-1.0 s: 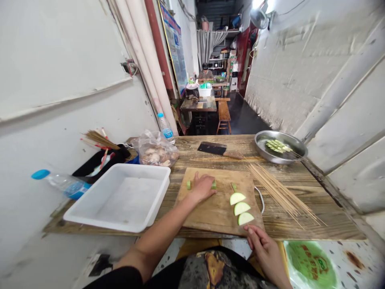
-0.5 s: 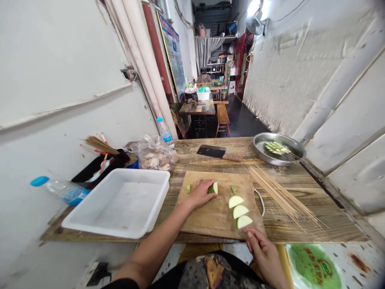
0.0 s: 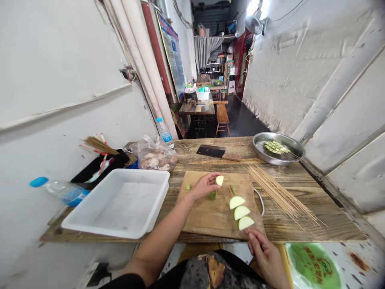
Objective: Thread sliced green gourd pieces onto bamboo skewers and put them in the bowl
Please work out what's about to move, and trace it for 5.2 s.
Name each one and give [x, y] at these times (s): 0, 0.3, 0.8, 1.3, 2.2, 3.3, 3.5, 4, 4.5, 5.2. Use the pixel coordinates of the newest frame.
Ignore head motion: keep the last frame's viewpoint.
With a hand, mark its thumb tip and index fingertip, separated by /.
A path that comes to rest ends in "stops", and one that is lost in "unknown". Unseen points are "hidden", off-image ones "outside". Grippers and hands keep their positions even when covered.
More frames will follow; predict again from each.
bamboo skewer with gourd slices: [242, 213] [236, 207] [236, 208] [232, 208] [232, 207] [236, 206] [235, 205] [236, 207] [236, 209] [240, 205]
half-moon green gourd slice: [220, 181] [217, 176] [218, 175] [219, 176] [221, 178] [226, 179] [226, 180] [227, 182] [228, 186] [234, 186]
left hand: [221, 188]/[222, 175] [211, 175]/[220, 173] [217, 172]/[220, 169] [219, 171]/[220, 170] [222, 171]/[224, 172] [222, 171]/[230, 174] [222, 172]/[230, 174] [223, 177]/[230, 177] [225, 181]/[230, 180] [224, 180]/[235, 183]
right hand: [249, 234]/[243, 232] [243, 232]/[238, 227] [242, 232]/[238, 230] [237, 232]/[233, 228] [238, 230]/[234, 227] [239, 231]/[235, 223] [239, 231]/[234, 224] [240, 233]/[235, 226] [239, 235]/[235, 228] [243, 232]/[238, 225]

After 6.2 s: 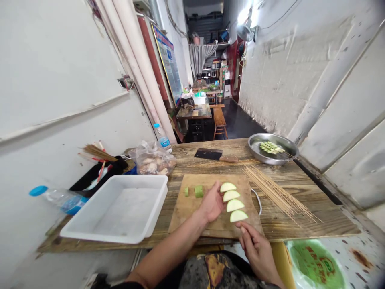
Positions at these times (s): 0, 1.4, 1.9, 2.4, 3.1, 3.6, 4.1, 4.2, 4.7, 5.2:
bamboo skewer with gourd slices: [235, 206] [278, 143] [276, 147] [276, 147] [276, 147] hidden hidden hidden hidden hidden
thin bamboo skewer: hidden hidden hidden hidden [237, 202] [232, 201] [227, 204] stops
half-moon green gourd slice: hidden [213, 193] [213, 193] [213, 193] [212, 190] [214, 182] [218, 183] stops
right hand: [241, 228]/[236, 226] [280, 147]/[284, 147] [269, 168]/[273, 172] unknown

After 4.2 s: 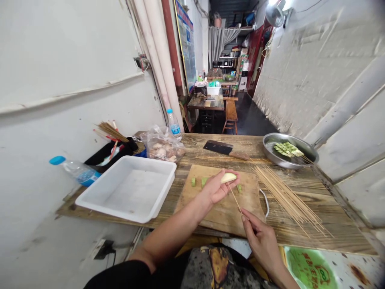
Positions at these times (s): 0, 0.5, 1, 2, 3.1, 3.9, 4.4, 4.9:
thin bamboo skewer: [236, 201] [237, 201] [238, 199] [238, 199] [243, 198] [242, 196] [240, 190] [244, 199]
half-moon green gourd slice: [229, 177] [229, 178] [229, 177] [234, 180] [243, 187] [243, 188] [246, 198] [247, 207]
left hand: [226, 170]/[232, 173] [226, 169]/[232, 172] [227, 168]/[233, 171] [234, 172]/[239, 175] [246, 179]/[247, 181] [244, 178]/[246, 182] [247, 190]/[252, 194] [213, 195]/[210, 189]
right hand: [243, 219]/[238, 209] [244, 219]/[239, 209] [244, 218]/[239, 208] [242, 211]/[236, 204] [245, 207]/[236, 201] [244, 203]/[239, 206] [246, 207]/[239, 207] [248, 216]/[243, 219]

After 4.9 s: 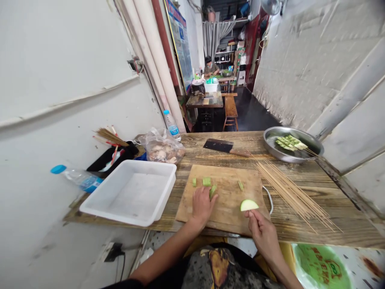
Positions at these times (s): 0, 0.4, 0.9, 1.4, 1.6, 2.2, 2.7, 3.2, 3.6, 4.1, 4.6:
thin bamboo skewer: [245, 197] [234, 202] [230, 203] [230, 201] [230, 202] [231, 202] [232, 203] stops
half-moon green gourd slice: [249, 206] [241, 214] [235, 214] [236, 213] [236, 213] [238, 214] stops
half-moon green gourd slice: [213, 191] [217, 183] [217, 180] [221, 180] [222, 181] [222, 181] [222, 182] [223, 182] [224, 182] [227, 184] [228, 184]
left hand: [214, 195]/[211, 189] [217, 183]/[216, 183] [217, 176]/[220, 177] [220, 176]/[222, 177] [221, 176]/[223, 177] [221, 177]/[223, 178] [221, 178]/[223, 178] [222, 178]/[224, 179] [223, 178]/[225, 179] [226, 179]/[227, 180] [226, 178]/[228, 179]
right hand: [250, 214]/[246, 218] [244, 223]/[240, 228] [239, 222]/[236, 228] [240, 221]/[235, 226] [240, 222]/[236, 226] [241, 222]/[237, 228] stops

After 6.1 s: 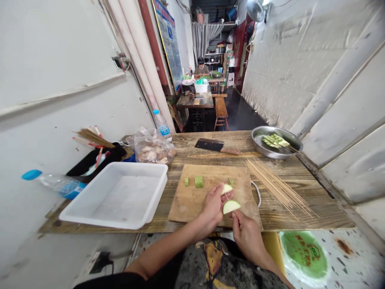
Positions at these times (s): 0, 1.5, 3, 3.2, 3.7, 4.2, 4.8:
half-moon green gourd slice: [227, 189] [233, 194] [224, 197] stops
half-moon green gourd slice: [202, 181] [203, 180] [214, 177] [215, 177] [218, 180] [220, 182] [221, 184]
left hand: [224, 184]/[225, 186] [204, 186]/[206, 173] [209, 173]/[217, 173] [210, 173]/[218, 173] [213, 177]/[220, 177] [214, 179]/[222, 178] [217, 182]/[225, 181]

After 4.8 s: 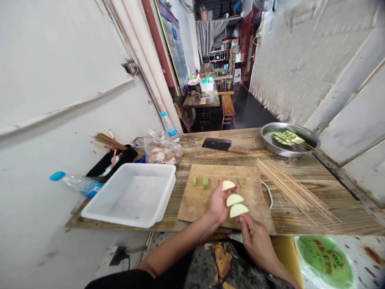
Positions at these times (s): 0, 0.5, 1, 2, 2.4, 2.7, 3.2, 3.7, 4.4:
half-moon green gourd slice: [206, 183] [206, 183] [205, 184] [217, 177] [223, 179] stops
left hand: [225, 183]/[233, 182] [221, 181]/[226, 179] [207, 191]/[209, 176] [211, 173]/[221, 171] [222, 173]/[228, 172] [218, 169]/[225, 170] [220, 171]/[226, 171] stops

